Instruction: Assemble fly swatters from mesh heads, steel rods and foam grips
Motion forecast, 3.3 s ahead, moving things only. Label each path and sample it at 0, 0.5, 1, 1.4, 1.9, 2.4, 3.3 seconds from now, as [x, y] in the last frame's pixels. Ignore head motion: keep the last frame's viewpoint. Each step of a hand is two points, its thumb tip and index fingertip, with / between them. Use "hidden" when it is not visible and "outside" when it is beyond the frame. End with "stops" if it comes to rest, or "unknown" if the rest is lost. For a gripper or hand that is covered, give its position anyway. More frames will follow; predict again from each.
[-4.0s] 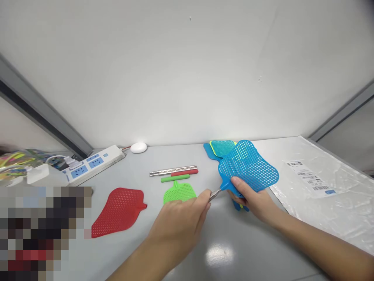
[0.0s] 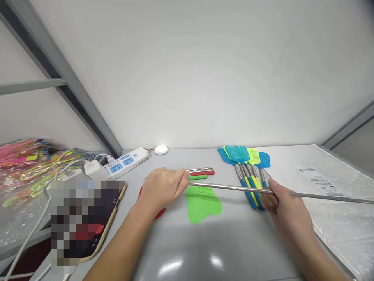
blue fly swatter with telescopic steel rod and blue grip: [269, 192] [260, 182] [277, 186] [285, 191] [294, 203] [290, 198] [253, 180]
left hand: [186, 174]/[178, 185] [162, 167]/[157, 181] [182, 171]/[176, 185] [195, 178]/[189, 193] [193, 176]/[186, 189] [197, 182]/[195, 198] [146, 158]/[143, 176]
right hand: [269, 178]/[281, 204] [289, 170]/[304, 195] [276, 173]/[282, 194] [275, 180]/[275, 201] [267, 183]/[269, 206] [262, 183]/[266, 206] [308, 177]/[292, 174]

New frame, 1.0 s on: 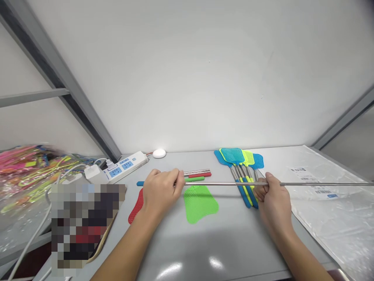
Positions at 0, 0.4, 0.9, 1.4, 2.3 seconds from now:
blue fly swatter with telescopic steel rod and blue grip: [266, 184] [273, 188] [280, 199] [277, 194] [244, 180]
left hand: [180, 173]/[174, 187] [192, 180]/[186, 194] [190, 178]/[183, 190] [193, 182]/[192, 198] [145, 161]/[143, 178]
right hand: [266, 173]/[272, 193] [265, 179]/[266, 199] [258, 182]/[260, 204] [254, 182]/[258, 203] [295, 176]/[281, 174]

